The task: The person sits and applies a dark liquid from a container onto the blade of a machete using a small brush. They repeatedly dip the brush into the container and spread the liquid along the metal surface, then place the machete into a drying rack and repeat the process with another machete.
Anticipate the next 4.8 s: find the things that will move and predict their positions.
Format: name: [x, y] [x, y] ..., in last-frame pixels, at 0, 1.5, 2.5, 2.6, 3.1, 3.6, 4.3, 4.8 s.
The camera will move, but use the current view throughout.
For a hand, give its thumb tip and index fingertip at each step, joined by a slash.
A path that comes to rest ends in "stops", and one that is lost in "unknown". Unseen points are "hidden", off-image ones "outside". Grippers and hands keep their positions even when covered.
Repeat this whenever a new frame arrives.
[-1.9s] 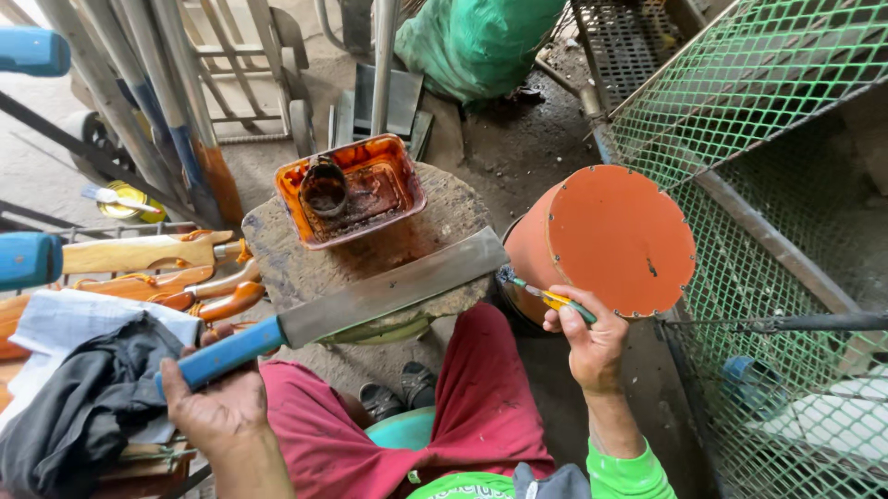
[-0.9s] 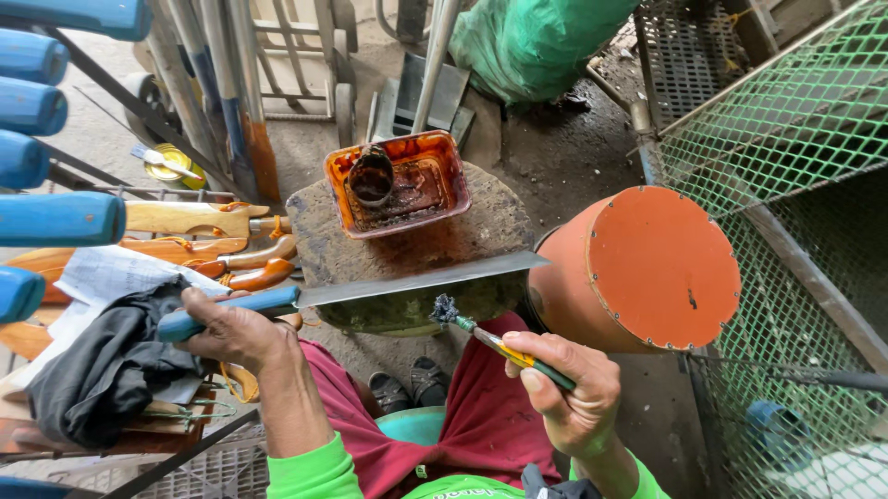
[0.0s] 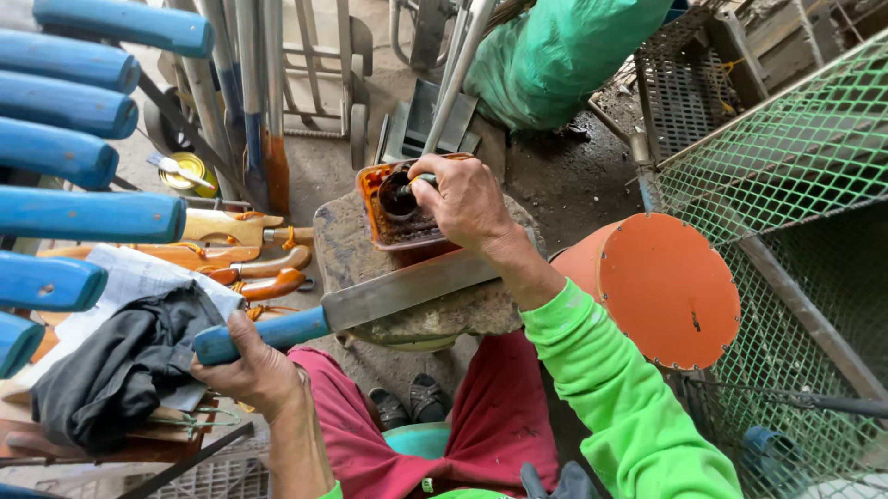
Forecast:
small yellow and green brush: [419, 182] [424, 208] [488, 308] [550, 291] [458, 314] [385, 329] [438, 302] [370, 311]
left hand: [231, 317]/[211, 337] [257, 314]/[257, 312] [270, 313]/[272, 313] stops
right hand: [413, 184]/[412, 174] [438, 224]/[429, 204] [500, 320]/[492, 305] [558, 297]/[548, 278] [472, 325]/[464, 307] [391, 345]/[386, 324] [444, 308]/[437, 290] [381, 325]/[375, 304]

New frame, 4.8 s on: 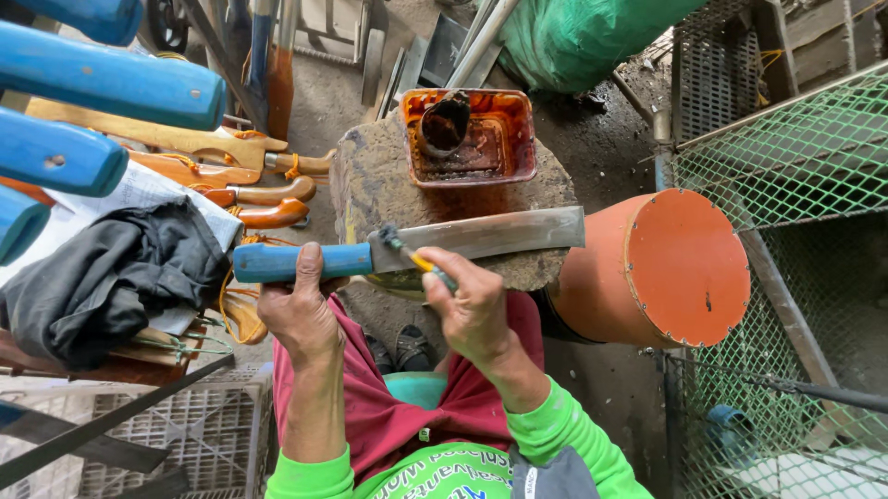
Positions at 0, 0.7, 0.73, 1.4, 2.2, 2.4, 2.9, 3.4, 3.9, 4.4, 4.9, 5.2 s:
small yellow and green brush: [418, 259] [442, 269] [459, 265] [556, 247] [529, 247] [603, 236] [450, 288] [581, 271] [604, 267] [537, 279] [421, 307] [497, 281]
right hand: [428, 275]/[424, 251] [453, 285]/[448, 262] [470, 282]/[466, 259] [564, 261]/[565, 242] [539, 262]/[538, 242] [608, 243]/[604, 226] [459, 307]/[457, 282] [596, 286]/[598, 267] [610, 280]/[613, 262] [548, 290]/[545, 270] [432, 325]/[428, 299] [501, 296]/[498, 275]

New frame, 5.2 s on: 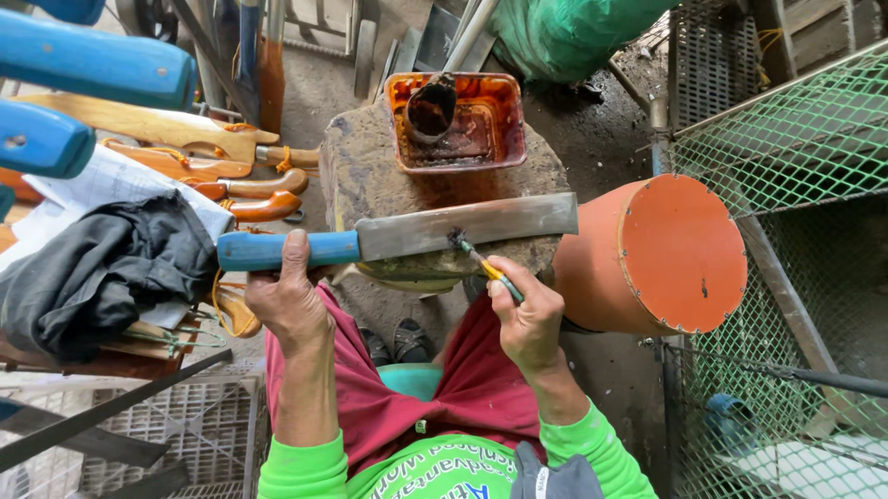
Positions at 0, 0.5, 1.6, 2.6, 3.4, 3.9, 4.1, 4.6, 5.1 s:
small yellow and green brush: [487, 266] [410, 275] [473, 240] [624, 215] [527, 231] [405, 252] [505, 246] [575, 241] [611, 252]
left hand: [294, 235]/[288, 238] [299, 237]/[292, 239] [300, 238]/[289, 241] [305, 246]/[295, 246] [308, 249]/[286, 243] [302, 247]/[285, 242] [309, 246]/[289, 241] [297, 241]/[289, 243] [292, 243]/[284, 242]
right hand: [491, 282]/[488, 260] [416, 293]/[410, 269] [484, 257]/[480, 237] [629, 222]/[627, 208] [534, 244]/[534, 223] [413, 272]/[408, 246] [516, 262]/[512, 239] [579, 252]/[577, 233] [616, 265]/[618, 247]

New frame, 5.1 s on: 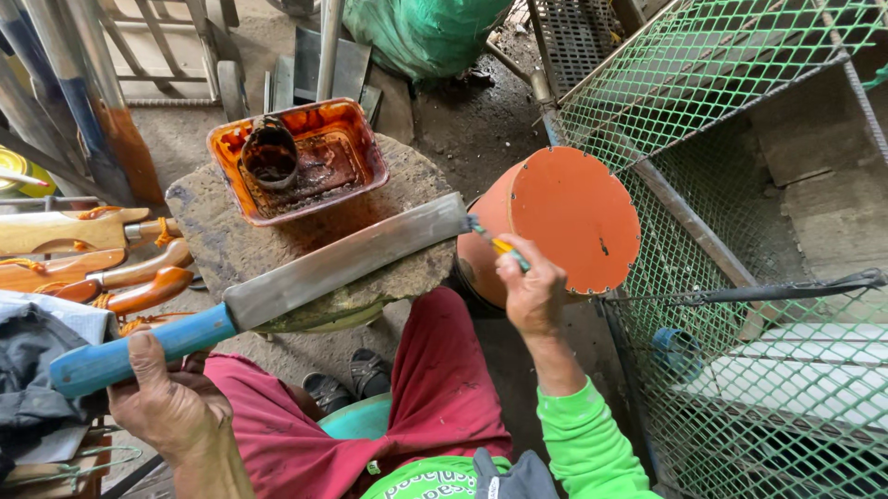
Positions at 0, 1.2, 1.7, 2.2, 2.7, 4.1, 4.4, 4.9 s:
small yellow and green brush: [498, 244] [414, 282] [404, 279] [325, 321] [292, 309] [329, 292] [403, 268] [398, 263]
left hand: [141, 338]/[137, 337] [150, 376]/[127, 336] [145, 374]/[122, 334] [125, 347]/[117, 342] [123, 343]/[118, 340] [122, 341]/[110, 336] [123, 343]/[119, 337] [125, 342]/[120, 336]
right hand: [505, 256]/[502, 237] [427, 293]/[417, 272] [415, 288]/[403, 269] [345, 334]/[332, 309] [305, 325]/[292, 299] [348, 302]/[334, 282] [419, 274]/[404, 257] [411, 270]/[396, 252]

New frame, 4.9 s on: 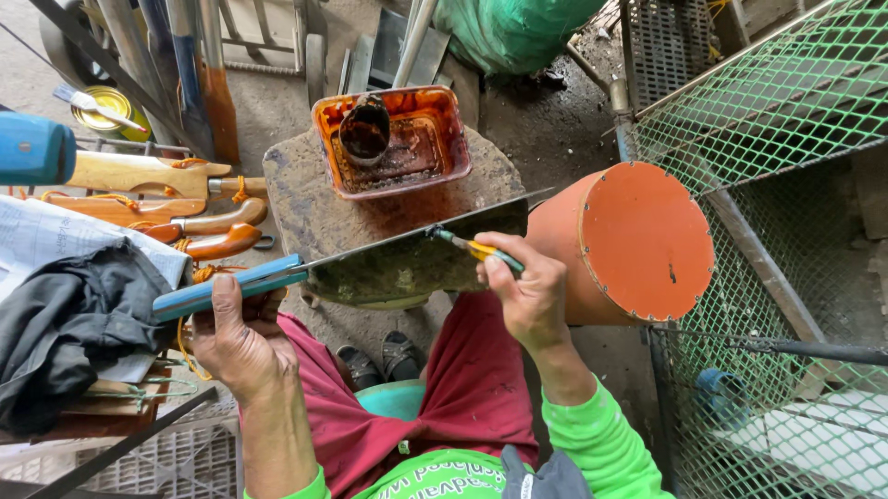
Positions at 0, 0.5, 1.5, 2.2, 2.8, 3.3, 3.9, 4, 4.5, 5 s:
blue-handled machete: [354, 251] [354, 253] [343, 254] [343, 256] [343, 253] [349, 252] [368, 245] [371, 244] [382, 254] outside
small yellow and green brush: [476, 248] [490, 235] [556, 221] [571, 210] [598, 208] [533, 225] [330, 288] [356, 278] [582, 252] [528, 359]
left hand: [222, 280]/[217, 275] [225, 280]/[215, 272] [223, 279]/[219, 272] [231, 278]/[226, 262] [234, 282]/[226, 260] [226, 274]/[216, 267] [233, 277]/[223, 277] [236, 271]/[220, 272] [226, 318]/[200, 313] unknown
right hand: [487, 257]/[476, 238] [502, 244]/[492, 225] [574, 231]/[562, 214] [598, 221]/[587, 206] [613, 218]/[605, 202] [545, 236]/[541, 217] [347, 298]/[336, 275] [371, 287]/[363, 266] [615, 269]/[589, 235] [563, 327]/[540, 334]

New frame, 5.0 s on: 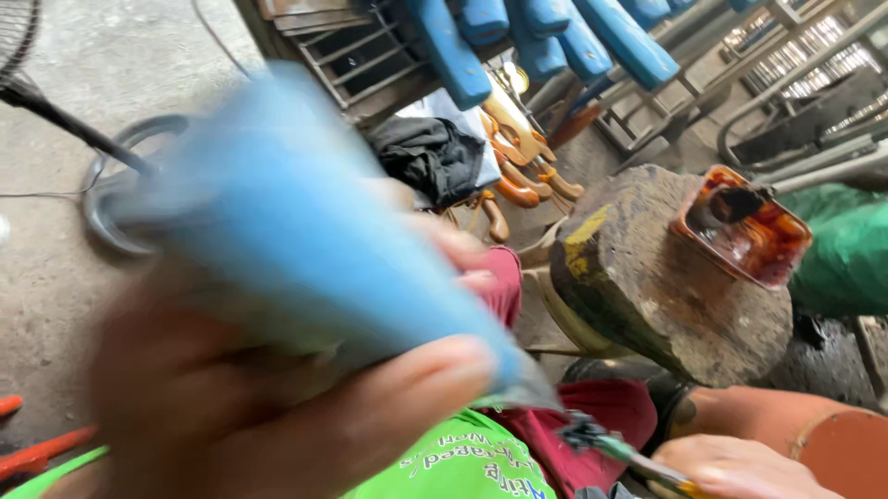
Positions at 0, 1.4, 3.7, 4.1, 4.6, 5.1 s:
blue-handled machete: [444, 319] [324, 273] [384, 301] stops
small yellow and green brush: [652, 469] [359, 333] [563, 343] [661, 386] [699, 426] [677, 422]
left hand: [445, 372]/[396, 243] [378, 285]/[366, 266] outside outside outside outside
right hand: [716, 477]/[678, 465] [366, 342]/[352, 328] [572, 370]/[573, 342] [662, 410]/[680, 380] [710, 455]/[727, 420] [680, 449]/[697, 416]

